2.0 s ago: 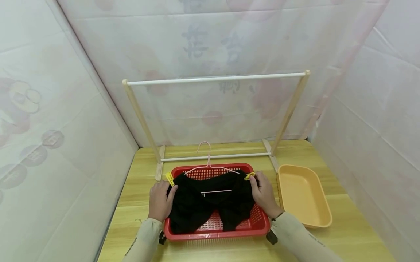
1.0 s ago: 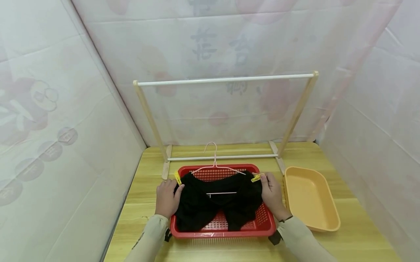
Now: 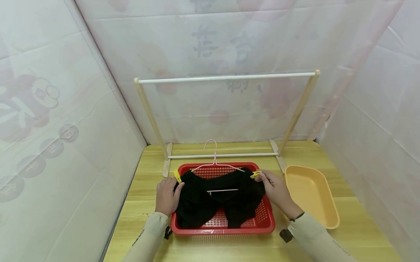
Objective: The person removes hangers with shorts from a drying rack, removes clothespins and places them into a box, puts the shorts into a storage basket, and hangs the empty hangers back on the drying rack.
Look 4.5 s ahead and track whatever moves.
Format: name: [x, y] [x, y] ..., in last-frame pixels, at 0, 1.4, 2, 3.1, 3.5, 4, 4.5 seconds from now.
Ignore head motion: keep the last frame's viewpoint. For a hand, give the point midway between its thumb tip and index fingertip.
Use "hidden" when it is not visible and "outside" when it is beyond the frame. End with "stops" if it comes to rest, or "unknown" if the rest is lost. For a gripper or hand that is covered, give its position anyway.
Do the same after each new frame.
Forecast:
yellow clothespin: [255, 174] [255, 177] [253, 180] stops

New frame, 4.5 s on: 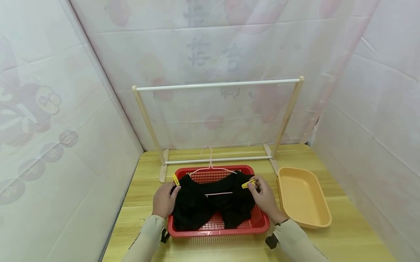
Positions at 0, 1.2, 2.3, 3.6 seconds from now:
yellow clothespin: [248, 184] [294, 204] stops
right hand: [257, 184] [306, 188] [253, 184] [253, 182]

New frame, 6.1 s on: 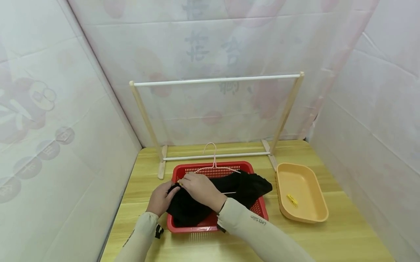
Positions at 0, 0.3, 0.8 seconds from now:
yellow clothespin: hidden [180, 181] [200, 172]

